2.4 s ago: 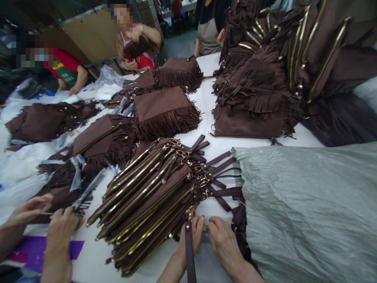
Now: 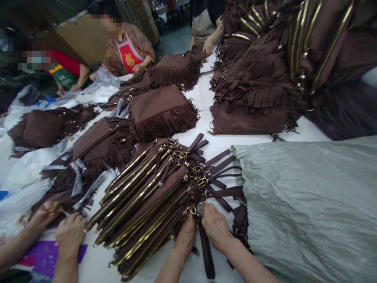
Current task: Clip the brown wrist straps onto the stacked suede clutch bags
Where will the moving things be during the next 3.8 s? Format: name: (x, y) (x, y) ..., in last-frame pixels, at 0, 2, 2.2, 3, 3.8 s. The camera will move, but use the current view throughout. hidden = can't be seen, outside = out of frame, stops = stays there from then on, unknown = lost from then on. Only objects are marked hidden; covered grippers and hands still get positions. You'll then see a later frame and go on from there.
brown wrist strap with gold clasp: (205, 248) hidden hidden (191, 246) (182, 268)

